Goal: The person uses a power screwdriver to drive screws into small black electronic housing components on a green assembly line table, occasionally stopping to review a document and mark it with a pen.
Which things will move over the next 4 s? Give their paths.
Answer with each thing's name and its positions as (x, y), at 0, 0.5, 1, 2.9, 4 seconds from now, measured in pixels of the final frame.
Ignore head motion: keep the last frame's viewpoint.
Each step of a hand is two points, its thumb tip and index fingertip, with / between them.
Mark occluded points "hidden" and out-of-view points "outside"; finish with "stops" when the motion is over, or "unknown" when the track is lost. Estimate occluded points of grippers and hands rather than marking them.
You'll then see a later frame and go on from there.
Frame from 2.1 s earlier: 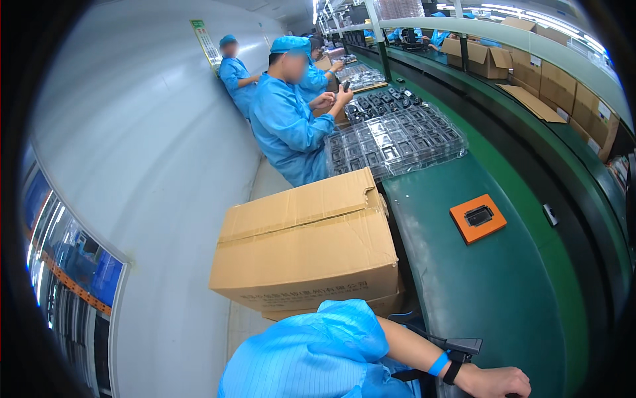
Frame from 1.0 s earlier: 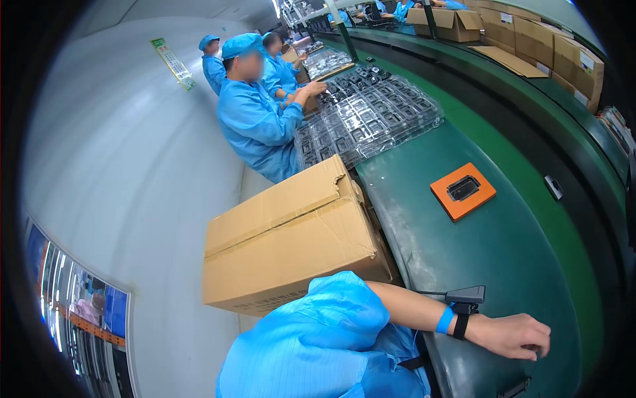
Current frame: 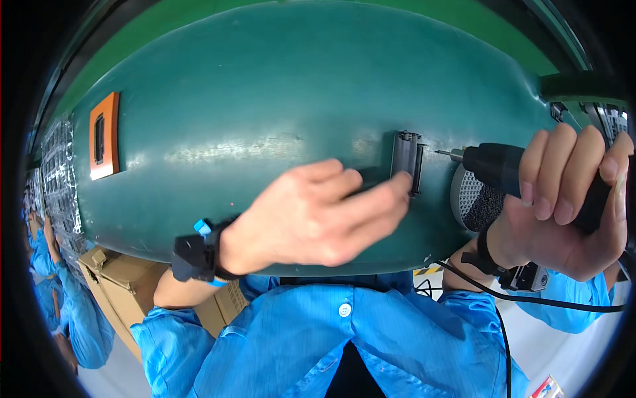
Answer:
black power screwdriver: (542, 179) (495, 157) (481, 151) (561, 234) (525, 223)
small black electronic housing: (406, 162) (404, 163) (407, 158) (386, 171) (397, 168)
left hand: (369, 212)/(389, 197) (375, 208)/(387, 192) (381, 211)/(390, 194) (365, 209)/(387, 188) (373, 206)/(394, 175)
right hand: (619, 192)/(617, 172) (575, 152)/(547, 134) (551, 121)/(513, 125) (610, 288)/(616, 257) (579, 244)/(567, 217)

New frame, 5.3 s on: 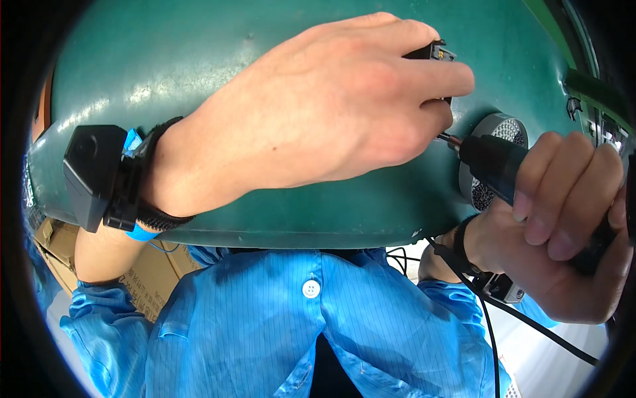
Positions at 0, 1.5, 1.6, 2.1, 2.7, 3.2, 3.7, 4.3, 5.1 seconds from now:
black power screwdriver: (542, 189) (561, 202) (562, 202) (555, 191) (540, 165) (538, 132) (607, 234) (606, 246) (606, 254)
small black electronic housing: (433, 75) (430, 90) (424, 87) (426, 94) (411, 107) (407, 83) (527, 123) hidden hidden
left hand: (406, 137)/(408, 118) (396, 120)/(423, 96) (392, 111)/(421, 89) (401, 123)/(426, 96) (388, 115)/(396, 89) (393, 101)/(410, 71) (469, 18)/(481, 67) unknown
right hand: (615, 238)/(606, 200) (612, 239)/(610, 209) (616, 235)/(613, 205) (610, 250)/(598, 228) (610, 226)/(590, 205) (619, 192)/(600, 168) unknown

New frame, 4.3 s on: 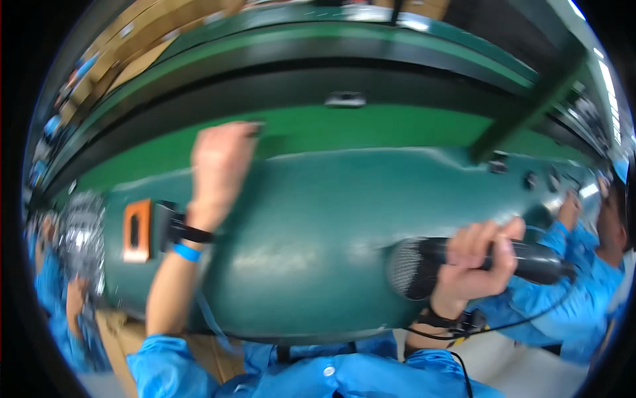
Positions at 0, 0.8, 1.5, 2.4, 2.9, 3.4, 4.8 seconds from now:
black power screwdriver: (492, 257) (501, 259) (490, 277) (441, 262) (465, 255) (391, 248) (450, 265)
small black electronic housing: (250, 130) (291, 107) (317, 94) stops
small black electronic housing: (345, 99) (335, 98) (320, 262) (318, 272) (336, 274) (345, 267) (337, 270)
left hand: (247, 144)/(246, 134) (331, 104)/(332, 90) (311, 266)/(317, 262) (310, 300)/(318, 270) (317, 300)/(326, 277) (332, 293)/(334, 279) (323, 297)/(336, 272)
right hand: (502, 235)/(497, 238) (489, 240)/(485, 242) (530, 281)/(526, 264) (479, 254)/(464, 244) (507, 236)/(489, 232) (421, 243)/(402, 235) (500, 250)/(474, 246)

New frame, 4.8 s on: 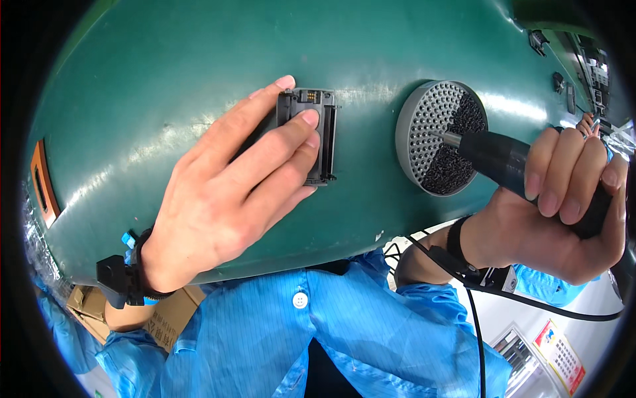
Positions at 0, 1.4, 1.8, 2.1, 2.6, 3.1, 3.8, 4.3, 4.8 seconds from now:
black power screwdriver: (542, 177) (554, 300) (543, 296) (547, 295) (544, 297) (536, 322) (527, 339) (525, 348) (541, 345)
small black electronic housing: hidden (546, 126) (546, 126) (546, 126) (562, 125) (591, 134) (596, 181) (605, 114) (617, 166)
left hand: (284, 190)/(303, 142) (275, 173)/(304, 64) (520, 137)/(578, 95) (570, 141)/(607, 125) (591, 163)/(592, 144) unknown
right hand: (618, 202)/(614, 181) (558, 337)/(566, 306) (554, 329)/(555, 304) (557, 323)/(560, 301) (553, 320)/(555, 301) (543, 338)/(548, 316) (534, 355)/(540, 331) (532, 363)/(539, 337) (565, 345)/(564, 324)

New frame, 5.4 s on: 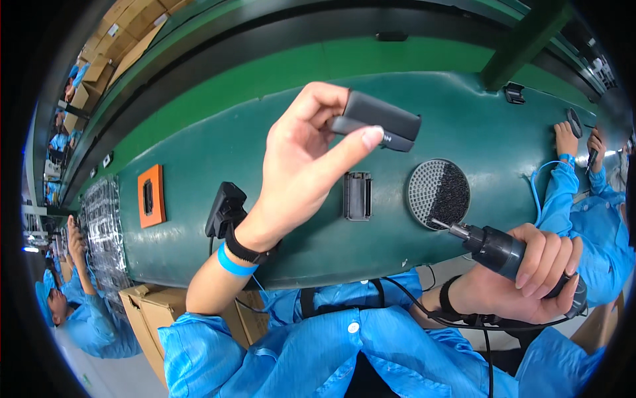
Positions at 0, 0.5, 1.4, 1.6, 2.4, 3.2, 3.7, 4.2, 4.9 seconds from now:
black power screwdriver: (522, 264) (492, 244) (382, 215) (358, 217) (471, 212) (494, 160) stops
small black electronic housing: (358, 196) (358, 196) (364, 192) (356, 194) (334, 196) (317, 189) stops
small black electronic housing: (378, 121) (379, 118) (362, 129) (362, 129) (362, 129) (351, 120) (336, 159) (294, 251) (314, 251)
left hand: (377, 137)/(361, 107) (374, 113)/(362, 113) (354, 223)/(362, 202) (353, 223)/(356, 203) (335, 222)/(339, 202) (361, 140)/(360, 111) (301, 208)/(279, 176) (291, 281)/(262, 254) (292, 279)/(271, 262)
right hand: (577, 284)/(566, 272) (564, 260)/(553, 253) (478, 215)/(454, 188) (456, 196)/(418, 182) (550, 189)/(534, 179) (428, 129)/(446, 101) (381, 144)/(376, 127) (275, 290)/(310, 260) (299, 284)/(316, 250)

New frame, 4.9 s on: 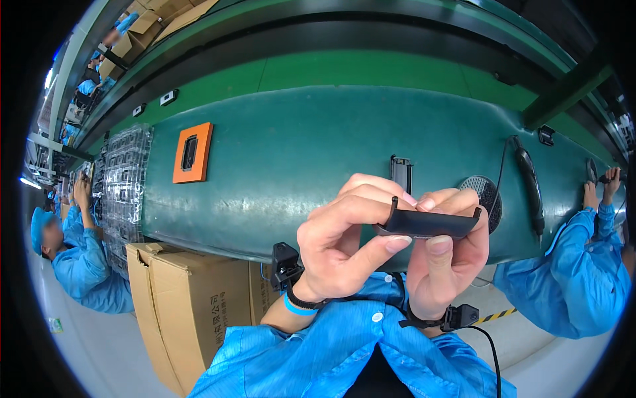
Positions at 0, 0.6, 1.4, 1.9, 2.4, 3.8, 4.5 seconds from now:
black power screwdriver: (530, 186) (530, 186) (530, 186) (530, 186) (530, 186) (530, 186) (555, 200)
small black electronic housing: (400, 175) (400, 175) (400, 175) (400, 175) (400, 175) (400, 175) (392, 188)
small black electronic housing: (430, 221) (429, 214) (410, 200) (438, 200) (427, 219) (555, 196) (545, 193)
left hand: (406, 243)/(401, 222) (406, 237)/(399, 212) (386, 185)/(392, 196) (406, 222)/(427, 220) (411, 233)/(410, 195) (331, 181)/(332, 154) (374, 217)/(392, 185)
right hand: (432, 240)/(439, 218) (434, 233)/(444, 212) (470, 205)/(428, 206) (466, 211)/(442, 178) (416, 226)/(416, 209) (556, 198)/(554, 199) (556, 210)/(560, 199)

